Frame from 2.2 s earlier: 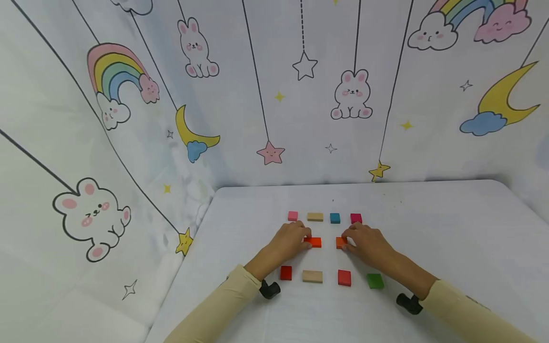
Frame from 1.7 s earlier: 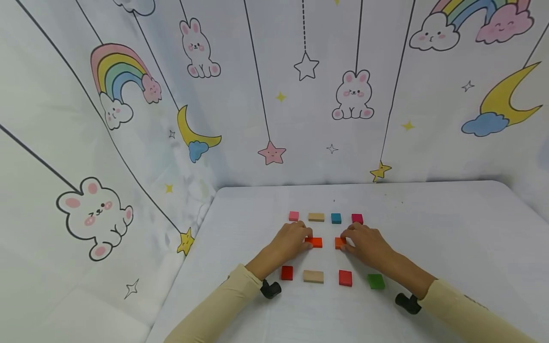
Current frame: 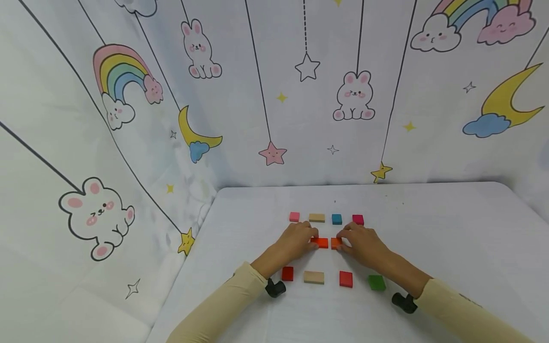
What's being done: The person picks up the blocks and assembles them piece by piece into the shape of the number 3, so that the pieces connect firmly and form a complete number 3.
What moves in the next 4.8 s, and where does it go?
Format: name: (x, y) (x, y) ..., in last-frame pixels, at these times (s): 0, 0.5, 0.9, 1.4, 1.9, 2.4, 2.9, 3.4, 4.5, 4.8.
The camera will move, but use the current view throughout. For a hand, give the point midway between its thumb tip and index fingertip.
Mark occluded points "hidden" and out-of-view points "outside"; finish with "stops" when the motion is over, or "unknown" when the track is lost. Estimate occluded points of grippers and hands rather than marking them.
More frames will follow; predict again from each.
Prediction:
right hand: (340, 246) (338, 247) (339, 246) (338, 247) (338, 247) (338, 242) (350, 222) (361, 215) (366, 221) (367, 221)

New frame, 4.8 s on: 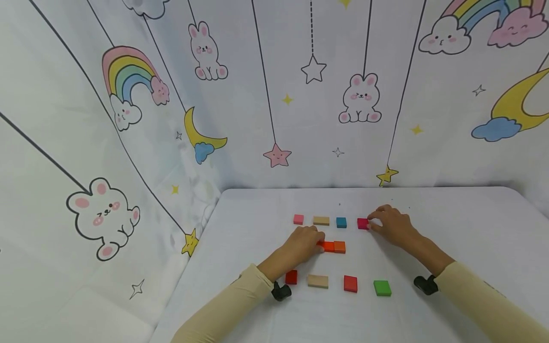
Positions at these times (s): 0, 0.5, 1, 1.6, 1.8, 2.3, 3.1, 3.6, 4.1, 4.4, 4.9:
magenta square block: (363, 224) (363, 225) (362, 225) (358, 229) (357, 230) (353, 232) (347, 236) stops
right hand: (372, 225) (371, 225) (371, 228) (366, 232) (365, 233) (361, 235) (354, 239) stops

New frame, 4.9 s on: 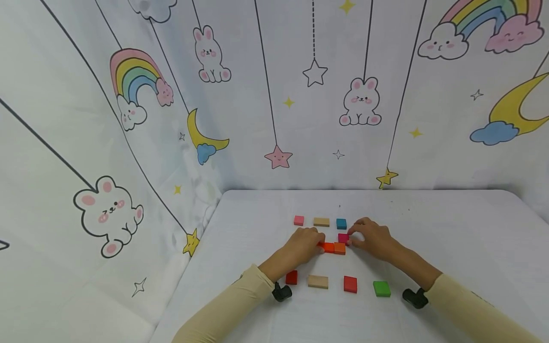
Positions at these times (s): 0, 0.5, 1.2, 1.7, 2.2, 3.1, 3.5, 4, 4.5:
right hand: (351, 243) (350, 243) (345, 243) (347, 235) (350, 223) (347, 224) stops

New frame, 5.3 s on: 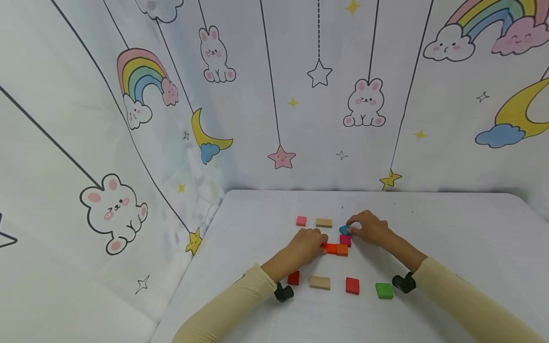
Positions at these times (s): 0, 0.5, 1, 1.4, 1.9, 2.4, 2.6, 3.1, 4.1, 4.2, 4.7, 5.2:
right hand: (351, 231) (346, 225) (334, 221) (327, 221) (327, 223) (329, 224) (329, 224) (333, 225) (336, 227) (336, 227) (336, 226) (328, 224)

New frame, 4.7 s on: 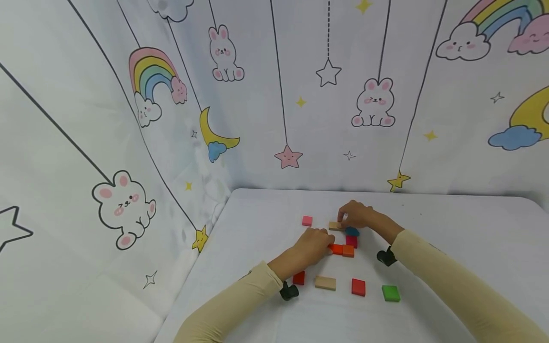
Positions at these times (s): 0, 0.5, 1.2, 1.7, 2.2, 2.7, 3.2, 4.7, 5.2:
light pink square block: (307, 221) (307, 221) (307, 221) (307, 221) (308, 221) (311, 221) (315, 222) (321, 224) (323, 224)
right hand: (342, 227) (335, 224) (313, 222) (311, 223) (312, 223) (315, 224) (318, 225) (327, 228) (327, 228)

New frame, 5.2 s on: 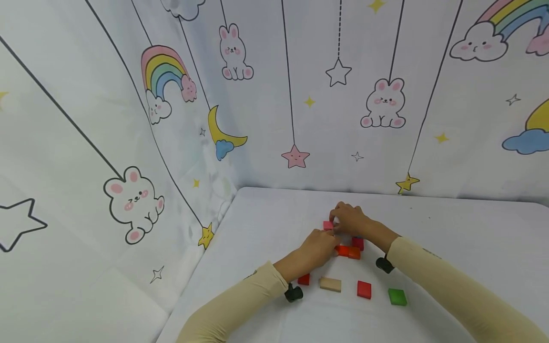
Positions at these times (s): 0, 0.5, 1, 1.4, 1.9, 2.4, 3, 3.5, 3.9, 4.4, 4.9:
green square block: (397, 297) (397, 297) (397, 297) (397, 297) (397, 297) (397, 297) (396, 295) (396, 294) (391, 283) (372, 272) (365, 266)
right hand: (333, 229) (333, 229) (334, 228) (338, 226) (364, 241) (395, 282) (400, 302) (403, 299) (397, 289) (378, 279) (372, 274)

